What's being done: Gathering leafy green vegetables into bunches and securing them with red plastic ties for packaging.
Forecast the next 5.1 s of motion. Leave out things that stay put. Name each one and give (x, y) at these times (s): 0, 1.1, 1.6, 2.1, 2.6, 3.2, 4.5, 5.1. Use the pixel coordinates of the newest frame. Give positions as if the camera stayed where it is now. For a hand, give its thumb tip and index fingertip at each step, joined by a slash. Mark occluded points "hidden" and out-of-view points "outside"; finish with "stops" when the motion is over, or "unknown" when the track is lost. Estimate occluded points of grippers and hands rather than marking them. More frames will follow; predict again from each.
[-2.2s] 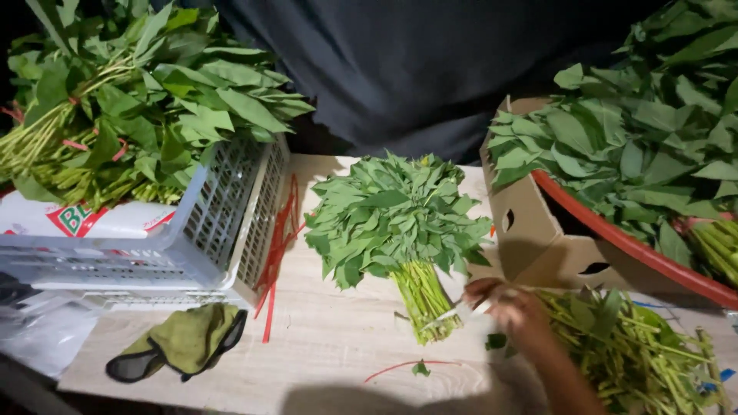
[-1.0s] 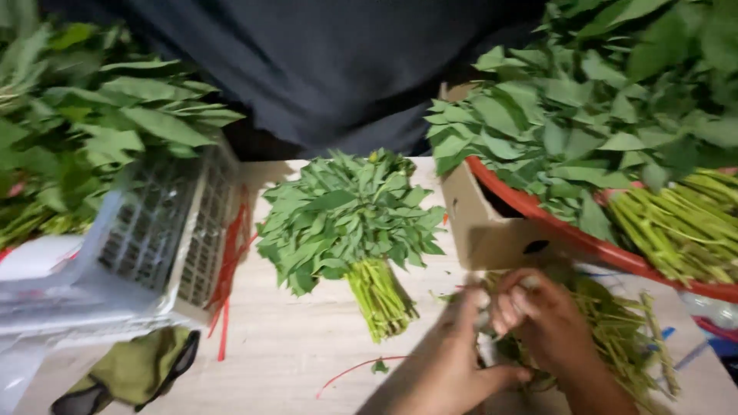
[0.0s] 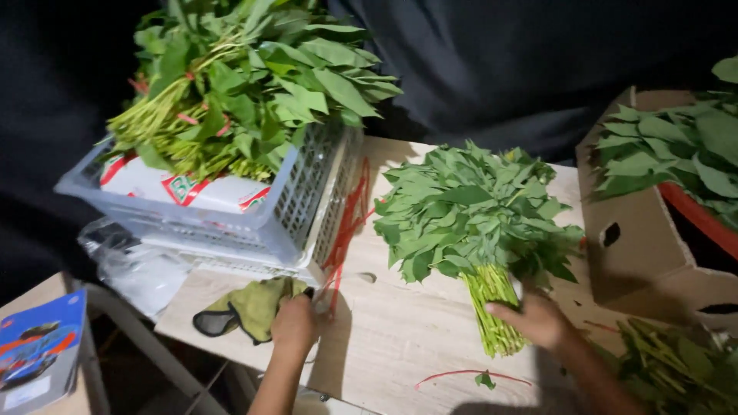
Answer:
pale thin string: (314, 346) (362, 304) stops
large bunch of leafy greens: (475, 231) (518, 191) (558, 194) stops
red plastic tie: (473, 371) (486, 307) (561, 321) stops
leafy green stalk: hidden hidden (475, 233) (509, 149) (494, 207) (553, 189) (548, 248) (617, 191)
left hand: (323, 313)/(306, 308) (455, 315)/(452, 315) (483, 265)/(464, 265) (472, 146)/(469, 156) (484, 198)/(466, 211) (541, 216)/(532, 207) (435, 142)/(439, 150) (459, 154)/(463, 154)
right hand: (486, 304)/(515, 286) (487, 243)/(518, 239) (501, 289)/(498, 270) (482, 294)/(470, 272) (515, 269)/(504, 258) (551, 204)/(549, 195) (640, 311)/(629, 296) (640, 197)/(639, 184)

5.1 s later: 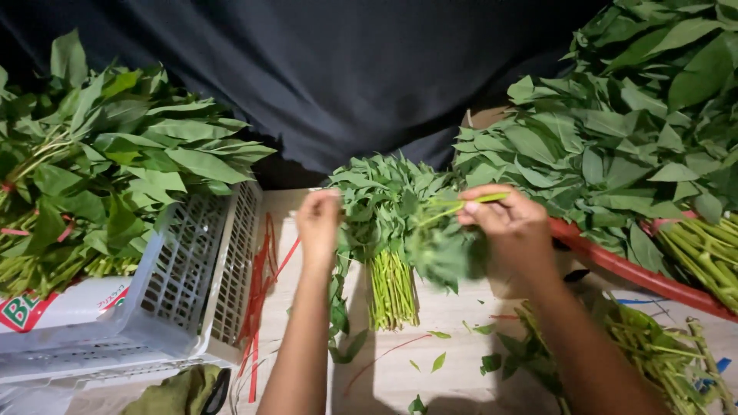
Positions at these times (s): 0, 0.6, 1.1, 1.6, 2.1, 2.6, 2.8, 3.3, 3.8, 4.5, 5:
leafy green stalk: (455, 207) (445, 211) (432, 209) (442, 195) (450, 202) (438, 218) (439, 227) (440, 212) (425, 220) (424, 232) (437, 238)
small bunch of plucked leaves: hidden hidden (425, 274) (384, 270) (378, 274) (400, 275) (402, 280) (395, 288) (386, 285) (391, 291) (393, 295)
left hand: (336, 197)/(339, 197) (447, 222)/(439, 215) (431, 223)/(436, 225) (411, 201)/(410, 192) (417, 209)/(413, 211) (423, 214)/(421, 223) (420, 213)/(423, 219) (420, 222)/(421, 219) (411, 227)/(411, 230) (418, 235)/(419, 235) (420, 240)/(420, 237)
right hand: (472, 209)/(469, 198) (453, 224)/(443, 211) (441, 227)/(435, 213) (468, 199)/(455, 193) (432, 212)/(425, 202) (431, 216)/(422, 203) (429, 220)/(422, 207) (431, 220)/(426, 210) (422, 227)/(422, 224) (429, 239)/(427, 241) (430, 241)/(426, 231)

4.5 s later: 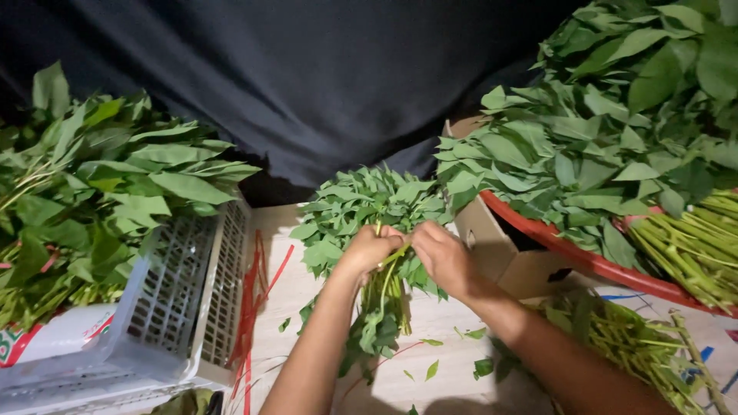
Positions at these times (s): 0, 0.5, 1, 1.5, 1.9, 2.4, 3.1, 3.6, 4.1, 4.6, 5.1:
leafy green stalk: (408, 240) (421, 245) (411, 235) (430, 219) (456, 203) (429, 216) (427, 222) (473, 280) (529, 319) hidden hidden
small bunch of plucked leaves: (378, 300) (380, 303) (373, 298) (373, 287) (385, 286) (395, 274) (396, 270) (414, 234) (377, 239) (322, 276) (288, 307)
left hand: (402, 243)/(403, 243) (403, 248)/(404, 244) (401, 244)/(397, 245) (399, 215)/(406, 220) (424, 240)/(425, 234) (419, 219)/(423, 218) (428, 223)/(428, 227) (377, 186)/(388, 186) (298, 152)/(324, 161) (241, 191)/(266, 187) (243, 220)/(261, 215)
right hand: (413, 247)/(412, 249) (414, 248)/(410, 239) (411, 244)/(411, 240) (429, 242)/(428, 235) (436, 223)/(440, 216) (435, 214)/(433, 216) (434, 222)/(433, 221) (474, 250)/(464, 252) (514, 303)/(516, 307) (454, 293)/(452, 295) (379, 314)/(392, 310)

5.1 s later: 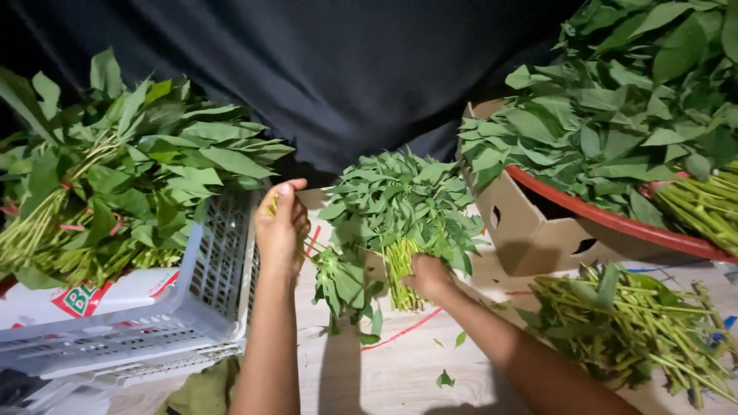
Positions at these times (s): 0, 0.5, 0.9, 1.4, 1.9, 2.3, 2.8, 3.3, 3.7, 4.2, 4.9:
small bunch of plucked leaves: (329, 267) (338, 268) (360, 261) (381, 273) (387, 253) (396, 246) (415, 249) (410, 252) (358, 213) (405, 226) (364, 199)
leafy green stalk: (411, 256) (400, 186) (407, 167) (464, 147) (456, 154) (435, 155) (433, 161) (431, 148) (412, 170) (407, 179) (523, 279)
left hand: (288, 187)/(303, 182) (314, 189)/(328, 188) (359, 180)/(354, 173) (400, 211)/(403, 210) (411, 202)/(407, 206) (436, 176)/(428, 177) (437, 181)/(436, 191) (406, 157)/(403, 152) (388, 158)/(388, 152) (385, 147)/(386, 152) (306, 131)/(317, 138)
right hand: (403, 288)/(415, 284) (437, 204)/(429, 208) (460, 179)/(449, 185) (527, 112)/(513, 113) (511, 124)/(497, 120) (458, 181)/(447, 169) (446, 196)/(439, 187) (454, 199)/(436, 188) (444, 214)/(422, 211) (428, 218)/(414, 210) (541, 322)/(518, 307)

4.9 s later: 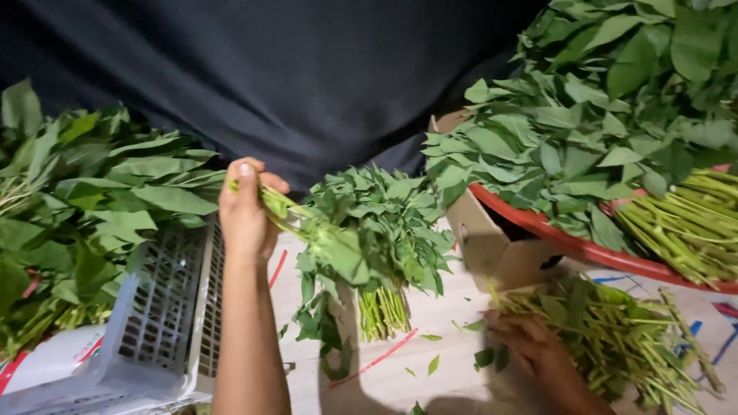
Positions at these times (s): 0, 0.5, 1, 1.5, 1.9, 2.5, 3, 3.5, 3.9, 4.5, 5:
small bunch of plucked leaves: (317, 233) (292, 267) (253, 284) (247, 305) (296, 292) (306, 290) (322, 284) (321, 272) (326, 269) (331, 288) (338, 280)
leafy green stalk: hidden hidden hidden (393, 267) (373, 189) (368, 205) (370, 205) (383, 212) (389, 209) (388, 206) (398, 236)
left hand: (246, 165)/(260, 170) (218, 188)/(233, 191) (138, 209)/(173, 234) (168, 224)/(198, 252) (312, 218)/(315, 220) (369, 225)/(362, 222) (366, 219)/(369, 223) (367, 208)/(369, 201) (367, 208)/(364, 211) (399, 228)/(390, 235) (382, 216)/(374, 221)
right hand: (514, 342)/(490, 328) (528, 368)/(518, 356) (433, 316)/(424, 309) (400, 281)/(404, 288) (415, 224)/(402, 219) (400, 239)/(392, 235) (398, 232)/(381, 237) (407, 234)/(397, 243) (410, 232)/(398, 240) (407, 233)/(398, 242) (403, 256)/(414, 252)

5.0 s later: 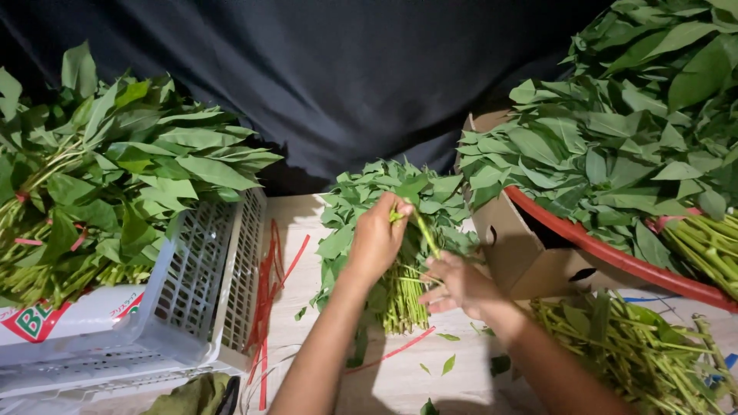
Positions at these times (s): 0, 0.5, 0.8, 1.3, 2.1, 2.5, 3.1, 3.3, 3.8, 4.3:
small bunch of plucked leaves: (363, 271) (372, 283) (366, 256) (393, 263) (427, 291) (430, 278) (448, 294) (445, 284) (452, 281) (438, 282)
leafy green stalk: (427, 234) (448, 199) (491, 261) hidden hidden hidden hidden hidden hidden hidden
left hand: (414, 212)/(405, 216) (416, 243)/(418, 247) (362, 189)/(373, 194) (376, 174)/(361, 136) (462, 226)/(465, 237) (436, 188)/(417, 135) (411, 178)/(436, 183) (416, 180)/(411, 158) (473, 269)/(470, 272) (451, 270)/(451, 291)
right hand: (430, 254)/(440, 252) (455, 235)/(449, 237) (516, 289)/(508, 283) (568, 346)/(565, 336) (449, 215)/(442, 209) (419, 251)/(420, 215) (413, 251)/(416, 268) (425, 236)/(422, 258) (467, 198)/(456, 220) (454, 253)/(442, 221)

